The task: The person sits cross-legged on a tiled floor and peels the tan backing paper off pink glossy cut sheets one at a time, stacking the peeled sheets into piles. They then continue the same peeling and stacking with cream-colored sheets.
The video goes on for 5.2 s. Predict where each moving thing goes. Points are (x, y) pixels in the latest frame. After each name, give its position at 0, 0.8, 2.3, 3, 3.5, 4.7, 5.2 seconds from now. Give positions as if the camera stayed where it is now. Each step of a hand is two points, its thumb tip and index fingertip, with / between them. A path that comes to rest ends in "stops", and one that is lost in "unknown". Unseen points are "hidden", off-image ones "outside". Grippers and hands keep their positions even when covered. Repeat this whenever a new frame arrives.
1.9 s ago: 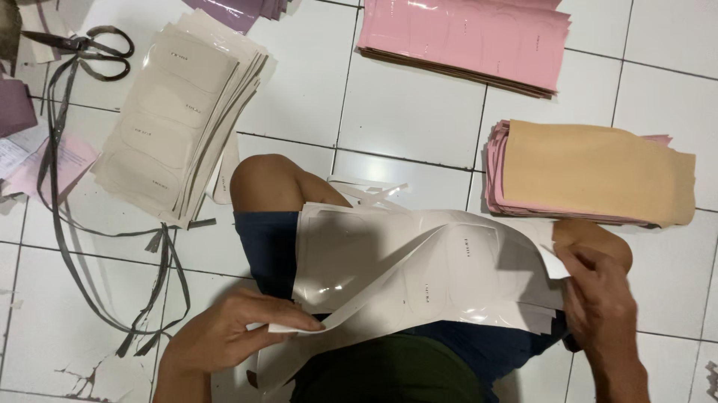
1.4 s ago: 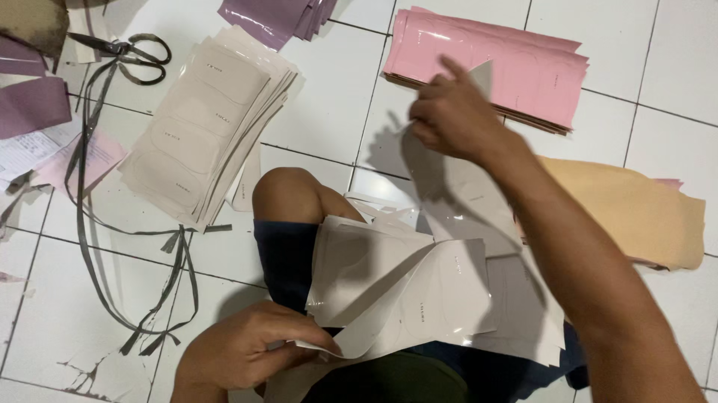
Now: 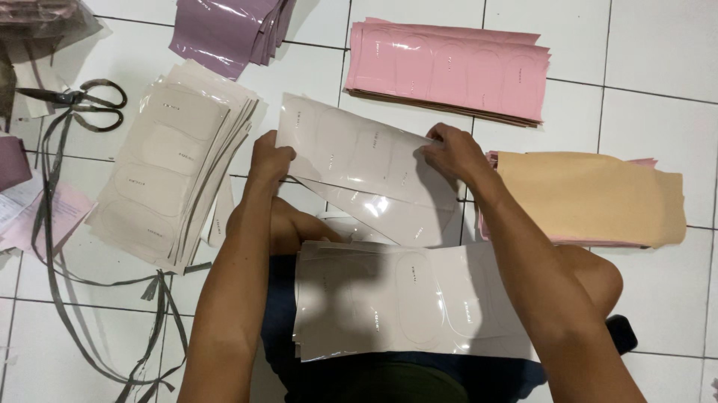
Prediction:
cream glossy sheet: (365, 154) (359, 171) (375, 146) stops
cream glossy sheet: hidden hidden (389, 341) (430, 343) (427, 334) (490, 368) (467, 350)
left hand: (296, 149)/(296, 139) (289, 139)/(292, 132) (334, 362)/(338, 349) (322, 318)/(321, 313) (328, 325)/(332, 312) (322, 295)/(304, 288) (303, 316)/(298, 298)
right hand: (421, 151)/(429, 139) (424, 206)/(433, 197) (452, 322)/(436, 302) (529, 346)/(534, 332) (529, 317)/(530, 304) outside/(597, 399) (548, 309)/(562, 297)

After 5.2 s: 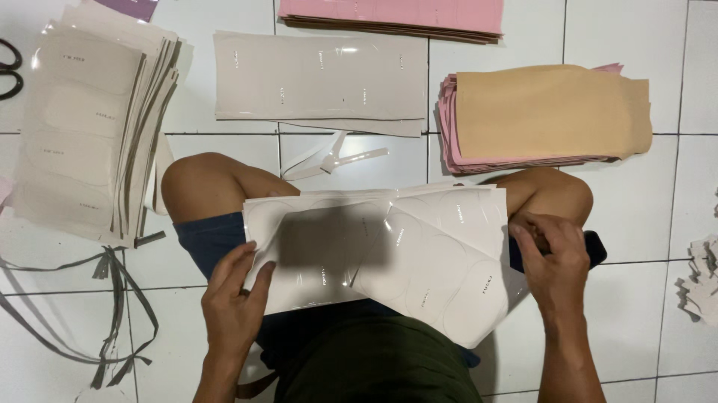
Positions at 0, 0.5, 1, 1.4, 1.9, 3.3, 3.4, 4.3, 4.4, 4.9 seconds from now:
cream glossy sheet: (443, 274) (443, 274) (443, 274) (443, 274) (443, 274) (443, 274) (443, 274) (435, 276) (430, 289) (362, 256)
cream glossy sheet: (325, 249) (350, 211) (357, 232) (375, 228) (379, 226) (320, 103) (322, 87) (314, 92) stops
left hand: (267, 270)/(259, 253) (245, 282)/(243, 274) (263, 266)/(262, 250) (267, 238)/(261, 231) (273, 258)/(270, 239) (195, 65)/(203, 89) (200, 59)/(209, 79) (370, 235)/(360, 197) (396, 258)/(388, 203) (266, 224)/(260, 219)
right hand: (516, 228)/(529, 215) (463, 268)/(460, 251) (480, 235)/(491, 226) (503, 232)/(513, 226) (504, 230)/(515, 226) (428, 85)/(427, 78) (431, 57)/(432, 53) (448, 238)/(460, 228) (437, 254)/(441, 245) (433, 224)/(445, 212)

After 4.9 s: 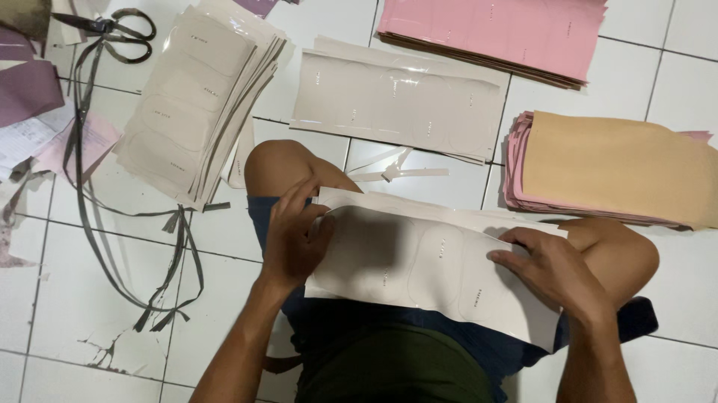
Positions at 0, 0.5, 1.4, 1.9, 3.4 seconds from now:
cream glossy sheet: (426, 266) (417, 255) (397, 253) (406, 254) (408, 103)
left hand: (329, 218)/(326, 212) (334, 236)/(324, 204) (295, 234)/(296, 223) (304, 234)/(307, 219) (393, 286)/(407, 276)
right hand: (487, 254)/(501, 245) (470, 254)/(469, 245) (491, 264)/(520, 260) (504, 254)/(543, 231) (462, 284)/(459, 237)

